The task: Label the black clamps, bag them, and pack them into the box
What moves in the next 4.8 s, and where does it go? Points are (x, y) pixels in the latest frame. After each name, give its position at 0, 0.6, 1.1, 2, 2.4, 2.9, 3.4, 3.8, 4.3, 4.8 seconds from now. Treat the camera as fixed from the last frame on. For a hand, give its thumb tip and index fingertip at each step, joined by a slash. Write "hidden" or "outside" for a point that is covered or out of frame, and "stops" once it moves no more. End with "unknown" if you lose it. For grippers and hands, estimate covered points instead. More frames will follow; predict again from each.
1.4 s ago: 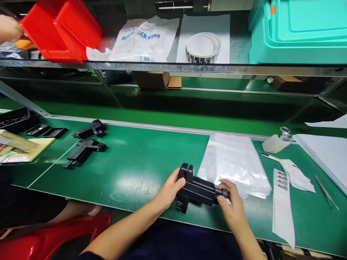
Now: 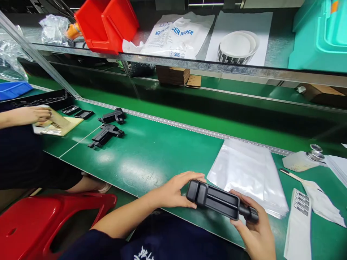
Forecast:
black clamp: (217, 200) (209, 196) (205, 195) (210, 179) (211, 179) (199, 162) (221, 186) (221, 200) (226, 198) (217, 190)
left hand: (200, 212)/(205, 177) (198, 182)/(200, 172) (199, 203)/(196, 177) (197, 168)/(201, 165) (198, 166)/(203, 163) (184, 147)/(195, 155) (212, 181)/(219, 164) (215, 182)/(220, 170) (205, 209)/(213, 169) (198, 171)/(206, 184)
right hand: (231, 213)/(239, 195) (245, 213)/(237, 201) (242, 200)/(229, 200) (235, 186)/(229, 188) (234, 188)/(230, 182) (203, 211)/(199, 193) (239, 189)/(233, 184) (232, 193)/(222, 191) (241, 216)/(243, 194) (239, 198)/(233, 194)

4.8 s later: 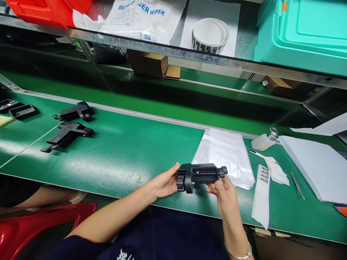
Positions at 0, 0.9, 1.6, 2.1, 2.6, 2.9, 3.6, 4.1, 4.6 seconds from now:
black clamp: (198, 176) (175, 165) (178, 165) (178, 165) (178, 165) (179, 165) (180, 175) stops
white label strip: (262, 195) (256, 191) (269, 199) (250, 211) (253, 194) (263, 191) stops
small barcode label: hidden hidden (279, 172) (274, 188) (284, 183) (279, 177) (186, 174) stops
left hand: (181, 162)/(189, 172) (176, 151)/(174, 148) (268, 191)/(267, 173) (272, 191)/(266, 186) (239, 178)/(242, 166) (177, 153)/(181, 150) (177, 167)/(182, 159) stops
right hand: (217, 179)/(212, 177) (265, 190)/(269, 187) (279, 193)/(269, 191) (284, 203)/(280, 202) (274, 178)/(290, 174) (285, 180)/(280, 180) (188, 170)/(191, 177) stops

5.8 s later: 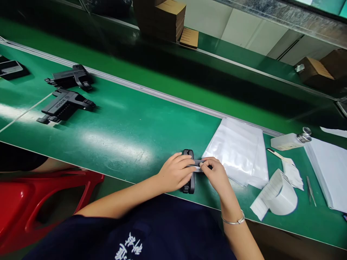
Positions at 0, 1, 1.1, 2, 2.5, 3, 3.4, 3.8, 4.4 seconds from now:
black clamp: (192, 168) (193, 169) (195, 170) (271, 196) (264, 192) (288, 194) (280, 191) (254, 183) (237, 186)
small barcode label: (197, 168) (196, 169) (197, 172) (269, 199) (261, 194) (283, 196) (278, 193) (252, 185) (237, 192)
clear plastic bag: hidden hidden hidden (265, 161) (265, 161) (242, 156) (241, 159) (200, 154) (189, 152)
left hand: (191, 172)/(198, 169) (183, 145)/(187, 142) (184, 137)/(187, 138) (222, 172)/(227, 167) (231, 165)/(241, 150) (219, 172)/(214, 172) (222, 151)/(219, 153) (184, 169)/(182, 172) (183, 172)/(185, 173)
right hand: (200, 163)/(202, 170) (204, 173)/(204, 158) (208, 179)/(208, 166) (278, 215)/(302, 213) (267, 208)/(291, 206) (290, 214)/(320, 215) (285, 211)/(314, 210) (260, 200)/(286, 197) (247, 204)/(275, 205)

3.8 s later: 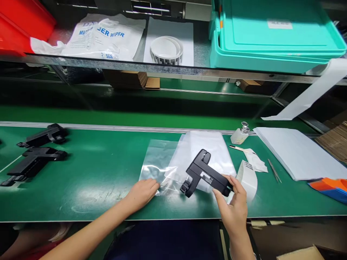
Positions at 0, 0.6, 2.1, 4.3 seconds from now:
black clamp: (205, 175) (184, 180) (201, 187) (175, 200)
small barcode label: (207, 178) (186, 185) hidden hidden
clear plastic bag: (163, 166) (155, 168) (155, 166) (189, 220)
left hand: (156, 187)/(156, 191) (156, 190)/(159, 191) (157, 191)/(160, 190) (174, 202)/(181, 183)
right hand: (216, 189)/(229, 177) (198, 194)/(207, 183) (213, 180)/(216, 166) (207, 212)/(202, 184)

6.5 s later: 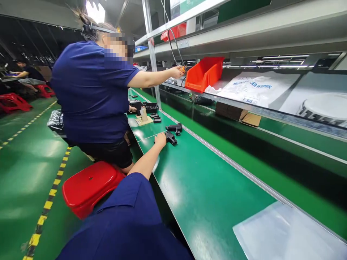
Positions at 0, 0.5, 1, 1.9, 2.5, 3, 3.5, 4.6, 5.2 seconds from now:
black clamp: (169, 137) (217, 178) outside outside (245, 259) outside outside outside outside
left hand: (173, 137)/(171, 134) (223, 183)/(223, 183) (245, 244)/(249, 239) (247, 259)/(249, 233) (237, 249)/(238, 227) outside/(247, 227) outside/(249, 228) (241, 252)/(239, 221) (241, 228)/(239, 216)

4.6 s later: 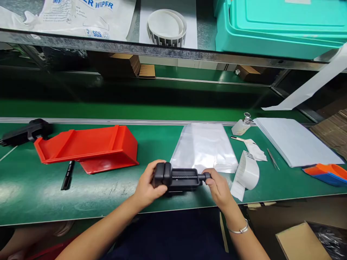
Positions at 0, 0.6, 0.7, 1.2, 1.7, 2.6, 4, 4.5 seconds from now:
black clamp: (178, 178) (177, 176) (174, 174) (185, 168) (186, 169) (190, 170) (184, 174) (170, 180)
left hand: (167, 181)/(164, 162) (162, 168)/(164, 158) (161, 163)/(164, 157) (167, 159)/(172, 152) (169, 168)/(171, 152) (176, 167)/(181, 148) (167, 161)/(177, 167) (164, 156)/(173, 158)
right hand: (207, 179)/(201, 177) (205, 179)/(203, 166) (204, 180)/(203, 166) (204, 168)/(203, 166) (206, 167)/(202, 168) (204, 168)/(201, 162) (199, 177)/(200, 172) (205, 187)/(205, 170)

